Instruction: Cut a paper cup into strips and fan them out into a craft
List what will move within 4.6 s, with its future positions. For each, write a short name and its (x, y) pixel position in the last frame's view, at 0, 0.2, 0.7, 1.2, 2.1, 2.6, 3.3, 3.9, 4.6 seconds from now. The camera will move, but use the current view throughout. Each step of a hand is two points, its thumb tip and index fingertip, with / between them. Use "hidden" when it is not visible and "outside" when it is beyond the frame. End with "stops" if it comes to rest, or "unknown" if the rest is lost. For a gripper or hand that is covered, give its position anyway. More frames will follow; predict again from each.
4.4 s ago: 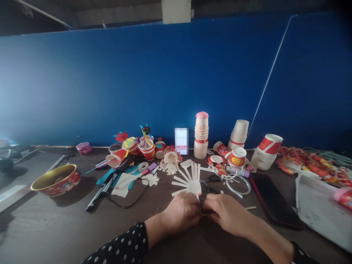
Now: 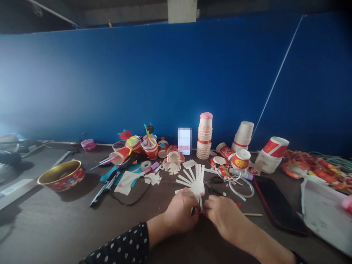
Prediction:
left hand: (195, 212)/(199, 214) (196, 211)/(199, 215) (198, 211)/(200, 213) (199, 210)/(200, 214) (196, 208)/(199, 211) (197, 206)/(199, 211) (197, 209)/(199, 210) (195, 206)/(198, 210) (200, 205)/(198, 210)

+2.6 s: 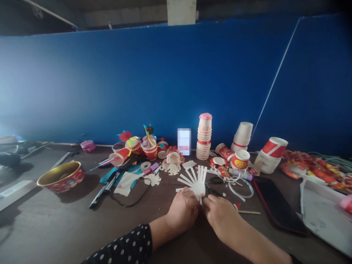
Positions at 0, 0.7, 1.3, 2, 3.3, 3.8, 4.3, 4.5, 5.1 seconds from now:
left hand: (197, 207)/(199, 212) (197, 210)/(198, 211) (195, 207)/(198, 211) (200, 206)/(198, 211) (198, 204)/(199, 207) (199, 204)/(198, 207) (197, 200)/(196, 207) stops

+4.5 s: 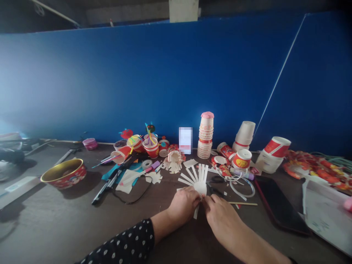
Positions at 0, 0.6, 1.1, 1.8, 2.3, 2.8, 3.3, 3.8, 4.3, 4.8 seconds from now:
right hand: (210, 209)/(202, 204) (209, 211)/(203, 206) (210, 210)/(202, 202) (212, 209)/(201, 201) (214, 208)/(202, 202) (212, 207)/(201, 202) (213, 197)/(211, 204) (211, 194)/(208, 200) (220, 196)/(215, 200) (206, 194)/(203, 199)

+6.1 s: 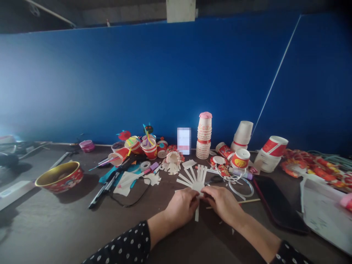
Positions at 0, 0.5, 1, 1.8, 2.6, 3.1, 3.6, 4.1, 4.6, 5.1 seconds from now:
thin wooden stick: (233, 204) (233, 204) (233, 208) (230, 210) (231, 210) (230, 210) (230, 208) (230, 208) (231, 212) (231, 211)
left hand: (197, 200)/(199, 201) (200, 229)/(199, 214) (203, 221)/(201, 218) (203, 215)/(203, 213) (203, 215)/(202, 215) (202, 216)/(201, 215) (204, 214)/(201, 216) (202, 213)/(200, 216) (199, 212)/(200, 215) (196, 211)/(200, 215)
right hand: (205, 197)/(201, 198) (218, 208)/(217, 203) (215, 205)/(216, 209) (213, 209)/(213, 212) (213, 208)/(214, 211) (213, 209)/(214, 211) (210, 210)/(210, 211) (203, 212)/(204, 212) stops

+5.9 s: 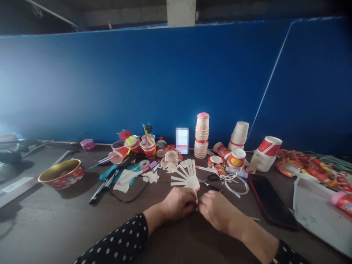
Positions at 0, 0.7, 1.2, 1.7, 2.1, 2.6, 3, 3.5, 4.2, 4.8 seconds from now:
thin wooden stick: (228, 213) (228, 215) (228, 214) (228, 216) (227, 212) (223, 204) (221, 201) (223, 204) stops

